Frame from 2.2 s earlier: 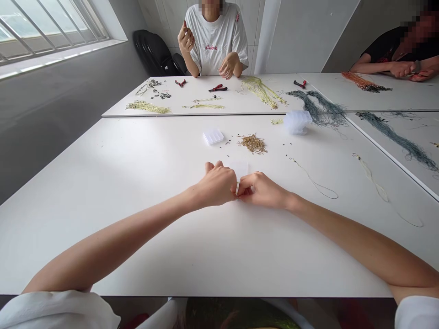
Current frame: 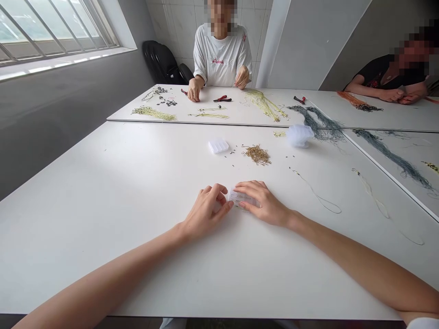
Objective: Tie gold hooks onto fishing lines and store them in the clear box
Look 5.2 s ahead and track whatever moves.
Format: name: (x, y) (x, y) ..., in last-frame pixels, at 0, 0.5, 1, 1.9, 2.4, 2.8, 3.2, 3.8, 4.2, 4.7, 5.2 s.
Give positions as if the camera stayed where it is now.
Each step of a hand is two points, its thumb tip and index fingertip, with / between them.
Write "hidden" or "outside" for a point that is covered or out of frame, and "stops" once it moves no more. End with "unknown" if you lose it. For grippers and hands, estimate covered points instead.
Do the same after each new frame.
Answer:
small clear compartment box with hooks: (239, 197) (237, 199) (236, 198) (251, 130) stops
single yellow fishing line with hook: (381, 207) (381, 207) (381, 207) (381, 207) (381, 207) (381, 207) (381, 207) (380, 194) (360, 189) (346, 184) (349, 185)
left hand: (229, 204)/(227, 198) (231, 205)/(229, 199) (234, 210)/(238, 186) (251, 130)/(250, 126) (253, 117)/(253, 114) (255, 178)/(266, 175) (255, 178)/(265, 177) (256, 180)/(265, 181) (255, 182)/(265, 184) (254, 189)/(262, 190) (254, 189)/(262, 191)
right hand: (241, 204)/(232, 193) (241, 204)/(231, 191) (248, 210)/(243, 213) (233, 215)/(232, 215) (292, 160)/(291, 155) (304, 163)/(301, 165) (323, 156)/(320, 157) (344, 163)/(344, 164) (337, 166)/(349, 167) (333, 171)/(333, 171) (332, 170)/(336, 171)

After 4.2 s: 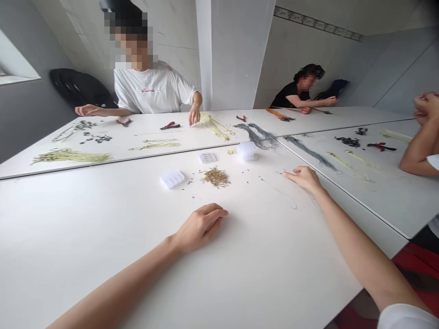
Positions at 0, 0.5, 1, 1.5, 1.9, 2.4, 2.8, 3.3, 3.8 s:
single yellow fishing line with hook: (305, 190) (295, 188) (297, 188) (291, 188) (289, 189) (284, 191) (287, 197) (288, 205) (285, 205)
left hand: (219, 220)/(230, 217) (220, 228)/(229, 225) (220, 228)/(229, 226) (220, 230)/(228, 228) (218, 224)/(229, 222) (219, 221)/(228, 220) stops
right hand: (285, 175)/(292, 173) (283, 179)/(284, 179) (283, 178)/(285, 179) (280, 179)/(280, 180) (277, 176)/(277, 177) (268, 180)/(264, 174) (281, 186)/(288, 192) (267, 187)/(272, 189) (271, 184)/(272, 183)

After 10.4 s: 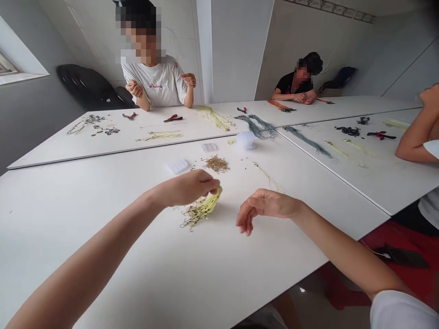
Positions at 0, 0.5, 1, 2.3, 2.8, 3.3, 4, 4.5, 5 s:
bundle of yellow hooked fishing lines: (207, 203) (259, 175) (232, 194) (215, 200) (208, 209) (198, 217) (207, 216) (236, 170) (266, 120)
left hand: (221, 186)/(208, 197) (252, 170)/(238, 185) (233, 204)/(230, 222) (238, 217)/(243, 238) (238, 224)/(243, 244) (236, 228)/(240, 247) (259, 260)/(261, 274) (259, 284)/(264, 288) (253, 282)/(261, 288)
right hand: (249, 197)/(238, 222) (262, 159)/(246, 174) (232, 187)/(226, 186) (235, 214)/(243, 231) (233, 216)/(229, 230) (228, 221)/(225, 234) (241, 213)/(244, 223) (260, 167)/(272, 171) (277, 118)/(286, 124)

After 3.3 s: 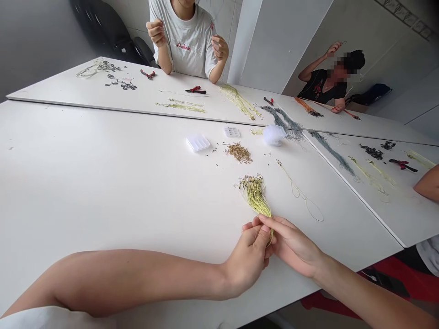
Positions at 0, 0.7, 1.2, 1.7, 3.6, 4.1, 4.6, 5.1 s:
bundle of yellow hooked fishing lines: (261, 208) (278, 210) (315, 162) (343, 112) (331, 179) (327, 173) stops
left hand: (269, 224)/(271, 245) (300, 265)/(293, 279) (296, 291)/(299, 295) (288, 287)/(294, 293) unknown
right hand: (261, 215)/(255, 227) (274, 210)/(278, 222) (309, 166)/(325, 173) (339, 115)/(349, 125) (318, 197)/(330, 194) (315, 171)/(316, 174) (310, 106)/(311, 110) (332, 45)/(329, 53)

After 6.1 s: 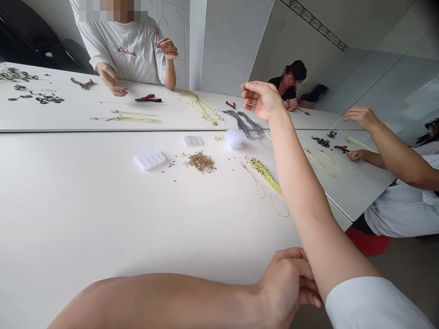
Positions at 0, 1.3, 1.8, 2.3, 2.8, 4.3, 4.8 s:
single yellow fishing line with hook: (263, 191) (263, 191) (263, 191) (263, 191) (263, 191) (266, 208) (265, 206)
left hand: (315, 285)/(324, 269) (310, 286)/(320, 268) (310, 293)/(322, 278) (314, 318)/(335, 326) (291, 232)/(299, 226) (258, 217)/(264, 201) (258, 216)/(263, 202)
right hand: (245, 83)/(246, 89) (241, 101)/(243, 106) (256, 110)/(254, 112) (269, 161)/(269, 162) (270, 165)/(271, 170) (252, 177)/(252, 180) (251, 175)/(250, 178)

